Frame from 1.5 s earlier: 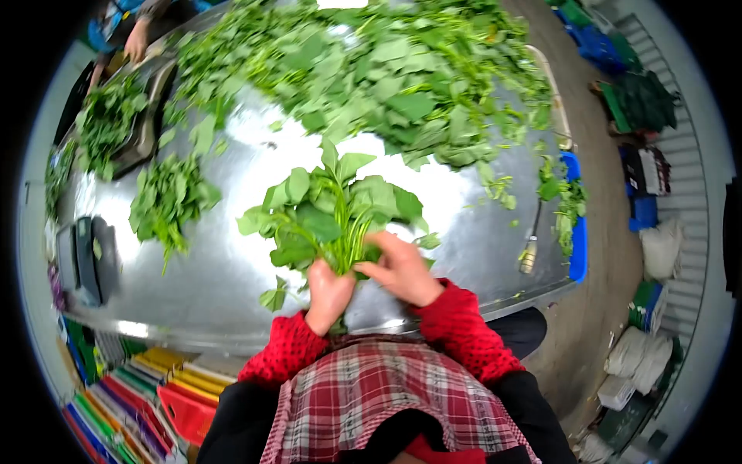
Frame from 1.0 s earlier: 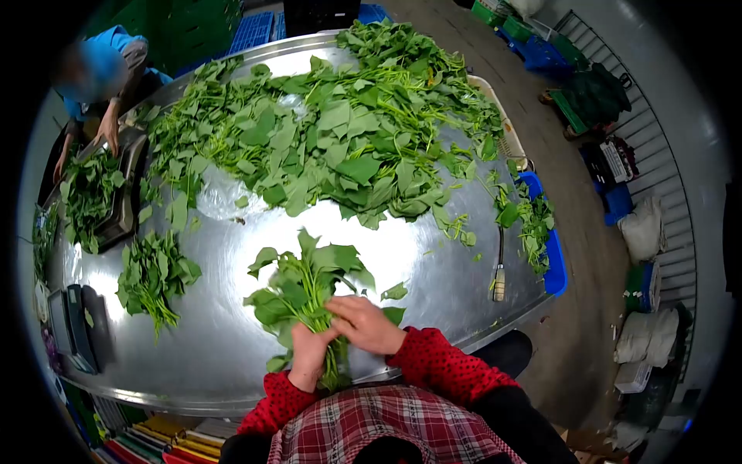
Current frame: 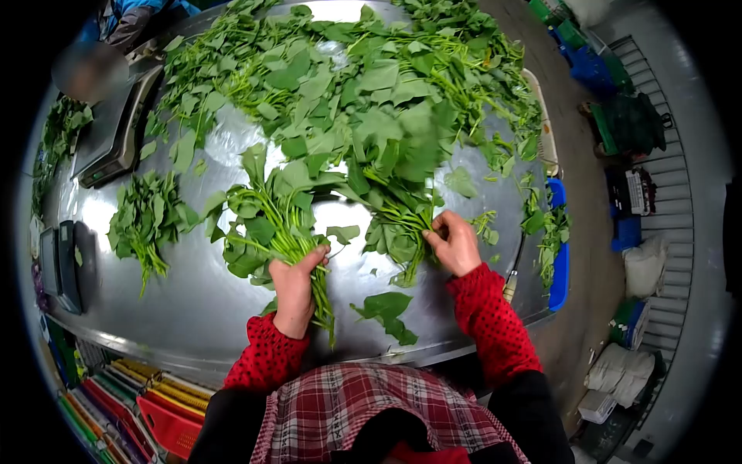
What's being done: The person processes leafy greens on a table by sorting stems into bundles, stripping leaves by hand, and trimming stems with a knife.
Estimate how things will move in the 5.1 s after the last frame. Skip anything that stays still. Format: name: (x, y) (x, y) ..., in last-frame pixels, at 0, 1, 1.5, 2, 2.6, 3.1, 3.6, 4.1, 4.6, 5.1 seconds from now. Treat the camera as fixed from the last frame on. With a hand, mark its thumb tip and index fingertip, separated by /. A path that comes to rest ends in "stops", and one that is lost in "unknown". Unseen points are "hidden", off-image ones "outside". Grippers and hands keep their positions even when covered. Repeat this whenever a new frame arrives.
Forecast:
bunch of leafy greens: (276, 226) (264, 250) (277, 231) (277, 235) (280, 240) (296, 249) (248, 229) (298, 241) (287, 231) (257, 239)
handful of leafy stems: (403, 203) (397, 216) (419, 222) (410, 213) (396, 215) (421, 221) (433, 193) (343, 203) hidden hidden
left hand: (322, 250)/(317, 243) (313, 266)/(304, 253) (308, 261)/(298, 251) (310, 259)/(299, 250) (320, 258)/(307, 244) (340, 278)/(333, 266) (282, 245)/(265, 234) (340, 276)/(325, 257) (299, 269)/(296, 254) (305, 275)/(294, 260)
right hand: (427, 233)/(439, 228) (370, 272)/(370, 258) (443, 231)/(449, 233) (408, 250)/(412, 252) (403, 244)/(412, 237) (339, 278)/(335, 269) (432, 221)/(439, 225) (344, 251)/(342, 247) (325, 290)/(326, 266) (367, 264)/(369, 227)

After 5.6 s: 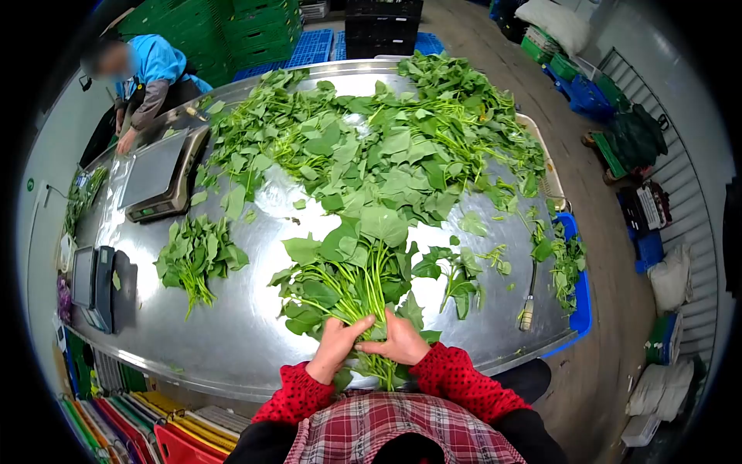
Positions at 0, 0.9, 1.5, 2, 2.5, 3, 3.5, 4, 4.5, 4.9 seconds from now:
bunch of leafy greens: (351, 278) (346, 295) (342, 326) (351, 285) (354, 292) (373, 331) (330, 346) (333, 336) (235, 322) (255, 346)
curved knife with wooden handle: (530, 297) (530, 297) (499, 307) (447, 322) (382, 350) (414, 297) (408, 288) (401, 275) (361, 291) (328, 241)
left hand: (363, 312)/(367, 304) (368, 321)/(394, 297) (342, 303)/(341, 286) (334, 272)/(316, 255) (341, 279)/(324, 262) (376, 308)/(365, 294) (355, 323)/(363, 307) (352, 315)/(358, 286) (234, 311)/(229, 282) (262, 340)/(263, 319)
right hand: (360, 350)/(375, 314) (386, 351)/(376, 332) (524, 289)/(538, 281) (443, 326)/(449, 308) (382, 355)/(376, 337) (412, 305)/(417, 296) (437, 314)/(444, 310) (385, 315)/(388, 311) (353, 300)/(357, 281) (323, 265)/(333, 262)

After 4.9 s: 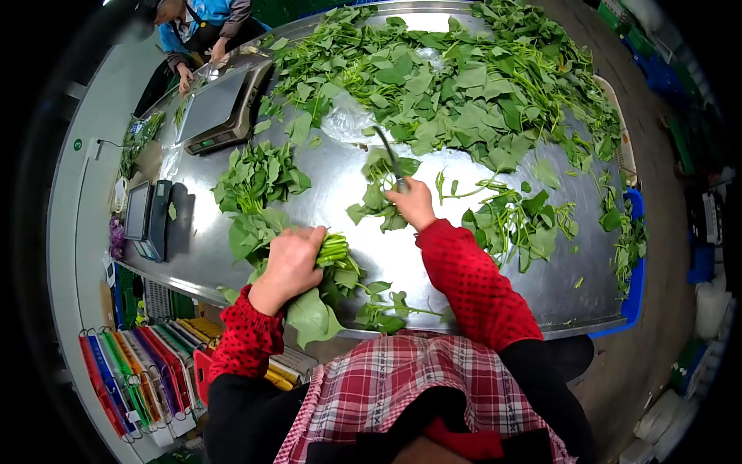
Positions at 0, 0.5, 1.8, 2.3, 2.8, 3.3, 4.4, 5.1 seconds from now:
bunch of leafy greens: (304, 267) (384, 257) (335, 264) (269, 284) (352, 275) (328, 287) (290, 279) (374, 282)
curved knife with wooden handle: (395, 168) (442, 194) (421, 210) (497, 202) (407, 215) (400, 243) (393, 287) (555, 261)
clump of stem trimmings and leaves: (512, 226) (512, 226) (512, 226) (516, 220) (510, 231) (510, 231) (510, 231) (548, 220)
left hand: (312, 262)/(316, 238) (392, 253)/(409, 229) (345, 261)/(351, 237) (287, 265)/(288, 248) (343, 260)/(341, 228) (338, 256)/(344, 232) (294, 262)/(292, 245) (372, 269)/(387, 248)
right hand: (387, 192)/(398, 190) (430, 235)/(423, 224) (416, 221)/(426, 202) (500, 230)/(505, 210) (410, 246)/(417, 231) (409, 255)/(410, 245) (378, 292)/(375, 292) (544, 258)/(548, 252)

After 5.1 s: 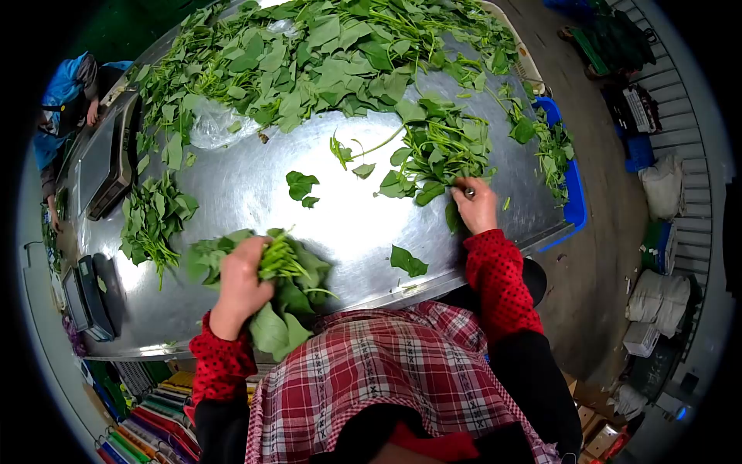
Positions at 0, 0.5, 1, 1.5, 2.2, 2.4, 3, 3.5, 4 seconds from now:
bunch of leafy greens: (272, 284) (284, 274) (308, 258) (313, 273) (318, 285) (303, 288) (375, 182) (347, 260) (334, 255)
curved knife with wooden handle: (468, 190) (445, 173) (384, 200) (351, 216) (347, 209) (370, 177) hidden hidden (405, 225)
clump of stem trimmings and leaves: (443, 151) (444, 149) (435, 152) (435, 152) (435, 152) (435, 152) (460, 125) (477, 134) (477, 134)
left hand: (266, 271)/(270, 244) (310, 284)/(321, 256) (337, 284)/(351, 258) (317, 271)/(308, 225) (320, 274)/(324, 238) (296, 274)/(296, 240) (402, 172)/(413, 148) (361, 241)/(373, 207) (346, 229)/(351, 215)
right hand: (455, 191)/(458, 183) (424, 190)/(427, 194) (362, 238)/(365, 238) (357, 229)/(357, 220) (335, 234)/(326, 211) (359, 199)/(359, 194) (464, 153)/(461, 149) (392, 193)/(394, 128) (359, 269)/(353, 246)

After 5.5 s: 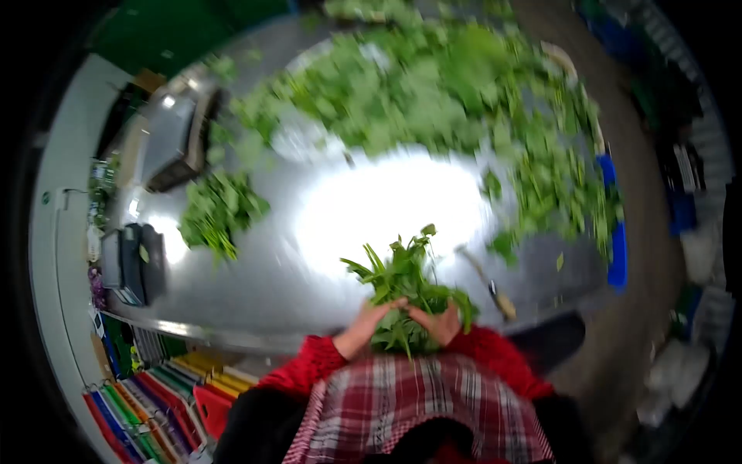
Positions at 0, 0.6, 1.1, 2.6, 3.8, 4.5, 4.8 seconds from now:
bunch of leafy greens: (408, 292) (348, 291) (373, 320) (386, 315) (383, 318) (386, 324) (391, 326)
left hand: (396, 306)/(405, 298) (340, 295)/(353, 274) (364, 339)/(369, 314) (370, 338)/(370, 322) (372, 345)/(371, 327) (373, 353)/(379, 327) (381, 357)/(387, 326)
right hand: (407, 307)/(410, 294) (360, 337)/(356, 309) (490, 270)/(478, 276) (493, 273)/(489, 267) (414, 327)/(420, 318) (464, 292)/(465, 260) (441, 277)/(440, 282)

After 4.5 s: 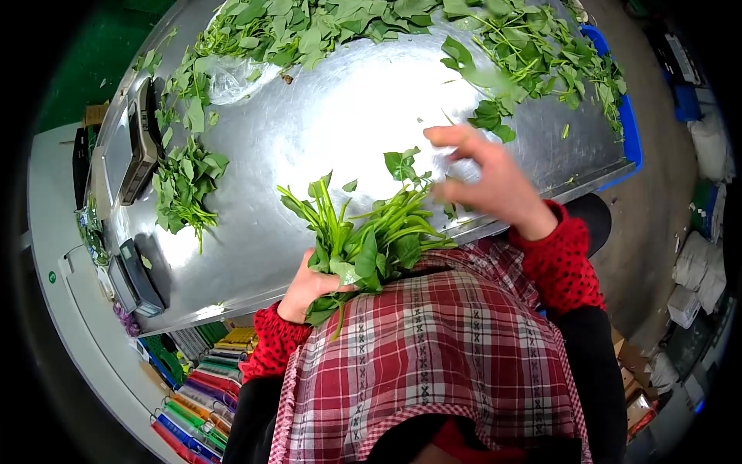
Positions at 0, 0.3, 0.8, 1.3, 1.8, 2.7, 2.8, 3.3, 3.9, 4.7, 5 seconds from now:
bunch of leafy greens: (365, 244) (366, 246) (372, 247) (380, 250) (377, 238) (390, 254) (380, 246) (387, 245) (388, 247) (372, 249) (376, 248)
left hand: (357, 283)/(359, 249) (363, 288)/(363, 246) (366, 287)/(371, 260) (369, 291)/(377, 263) (364, 286)/(367, 261) (366, 291)/(375, 265) (365, 291)/(372, 265) (361, 285)/(371, 259) (366, 286)/(379, 263) (354, 295)/(359, 252) (362, 288)/(362, 250)
right hand: (440, 180)/(432, 137) (401, 166)/(405, 175) (430, 144)/(423, 141) (356, 197)/(362, 213) (345, 223)/(359, 211) (365, 202)/(361, 181) (367, 169)/(361, 136) (399, 93)/(398, 88) (380, 160)/(355, 137) (431, 105)/(426, 99) (389, 195)/(376, 192)

